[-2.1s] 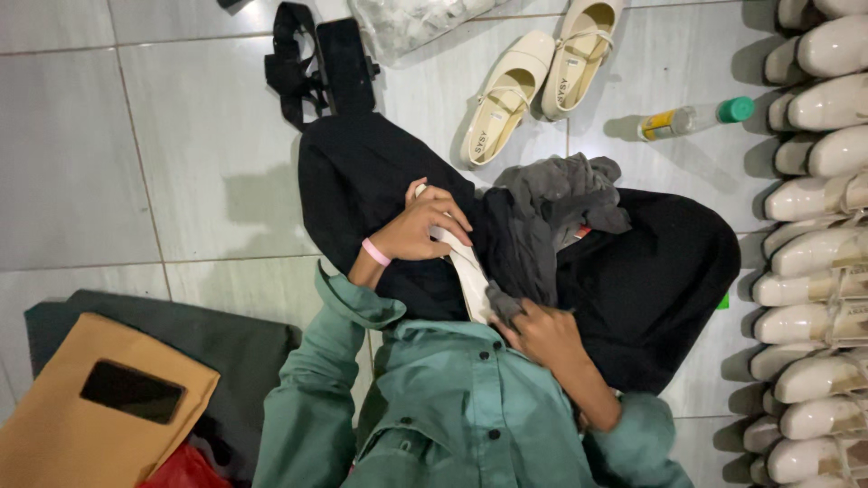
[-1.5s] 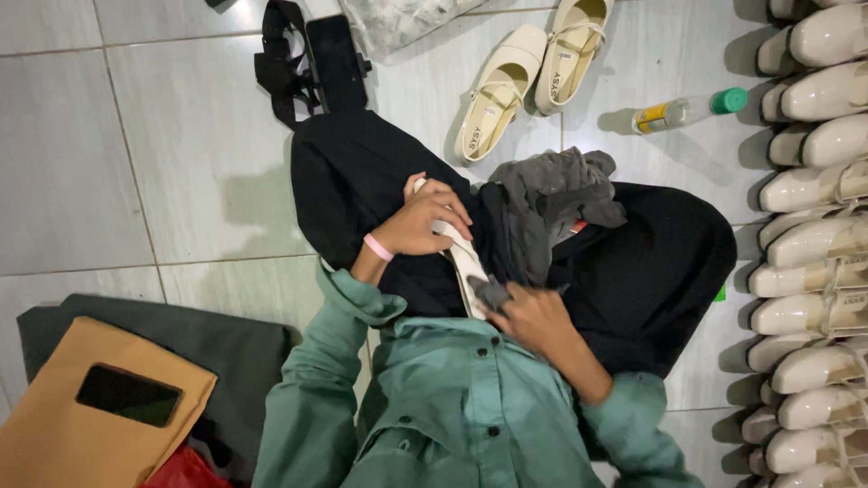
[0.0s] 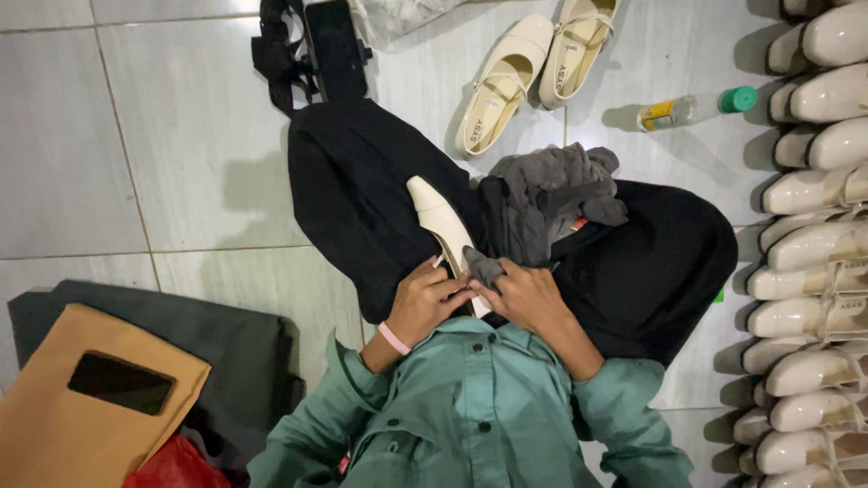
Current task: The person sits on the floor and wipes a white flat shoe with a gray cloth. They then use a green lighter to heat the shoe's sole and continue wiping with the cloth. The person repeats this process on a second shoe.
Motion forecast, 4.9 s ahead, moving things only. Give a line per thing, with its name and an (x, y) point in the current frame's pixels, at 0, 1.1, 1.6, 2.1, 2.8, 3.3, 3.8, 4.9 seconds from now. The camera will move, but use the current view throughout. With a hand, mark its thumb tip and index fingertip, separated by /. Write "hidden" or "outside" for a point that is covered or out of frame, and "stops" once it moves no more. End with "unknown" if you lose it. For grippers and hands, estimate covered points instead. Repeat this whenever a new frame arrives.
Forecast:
cream flat shoe: (448, 239) (453, 242) (454, 248) (477, 178) (460, 181) (490, 188) (478, 187) (482, 175)
gray cloth: (542, 203) (542, 204) (541, 210) (550, 207) (591, 194) (600, 187) (603, 184) (552, 187)
small clear bottle with green cap: (693, 110) (693, 110) (693, 110) (693, 110) (693, 110) (695, 125) (756, 137) (664, 122)
left hand: (473, 295)/(467, 278) (471, 299)/(465, 282) (476, 291)/(463, 272) (479, 216)/(470, 201) (472, 216)/(483, 170) (495, 173)/(481, 154) (471, 211)/(482, 184) (499, 173)/(485, 169)
right hand: (474, 287)/(495, 280) (480, 285)/(511, 282) (493, 274)/(497, 258) (493, 217)/(497, 218) (666, 127)/(718, 124) (690, 113)/(711, 119) (784, 145)/(758, 118) (492, 239)/(505, 234)

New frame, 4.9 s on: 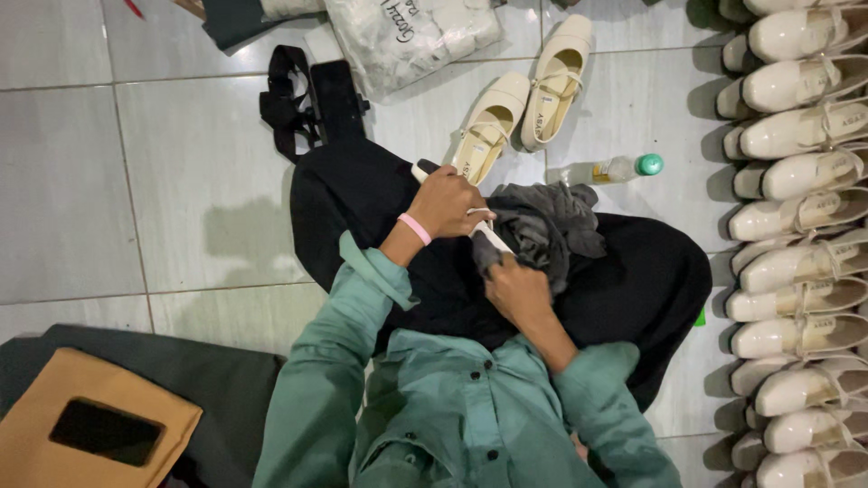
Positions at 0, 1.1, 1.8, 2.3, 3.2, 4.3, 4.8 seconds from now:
cream flat shoe: (476, 221) (463, 217) (475, 226) (480, 228) (480, 227) (471, 243) (466, 257)
left hand: (492, 219)/(478, 215) (495, 214)/(476, 210) (496, 209)/(477, 205) (498, 210)/(479, 204) (502, 214)/(488, 201) (460, 286)/(463, 214) (420, 270)/(469, 225)
right hand: (487, 280)/(499, 275) (491, 267)/(502, 266) (514, 285)/(523, 281) (513, 286)/(523, 281) (506, 283)/(529, 279) (521, 269)/(523, 270) (518, 270)/(523, 264)

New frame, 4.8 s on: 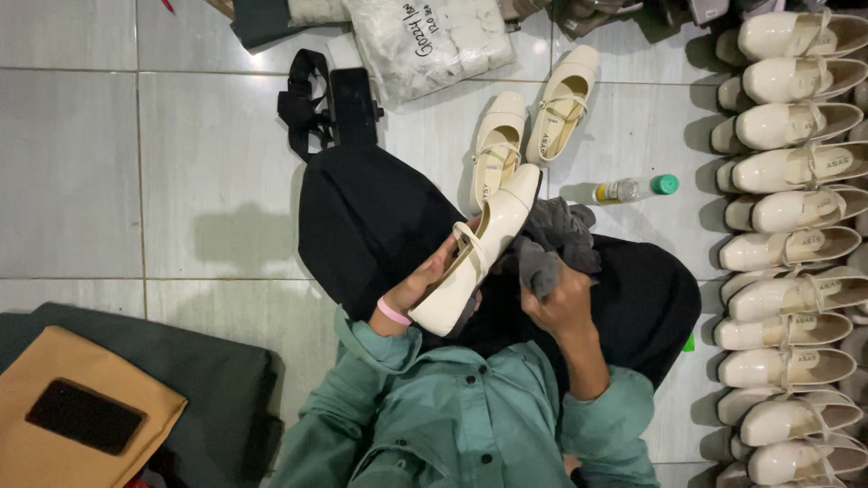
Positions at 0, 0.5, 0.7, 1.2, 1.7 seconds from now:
cream flat shoe: (477, 251) (477, 259) (478, 258) (488, 242) (477, 214)
left hand: (434, 259)/(480, 222) (423, 261)/(487, 227) (423, 258)/(488, 230) (433, 233)/(484, 215) (457, 258)/(433, 198)
right hand: (524, 268)/(530, 263) (543, 275)/(553, 270) (534, 293)/(545, 283) (548, 270)/(547, 258) (511, 310)/(511, 294)

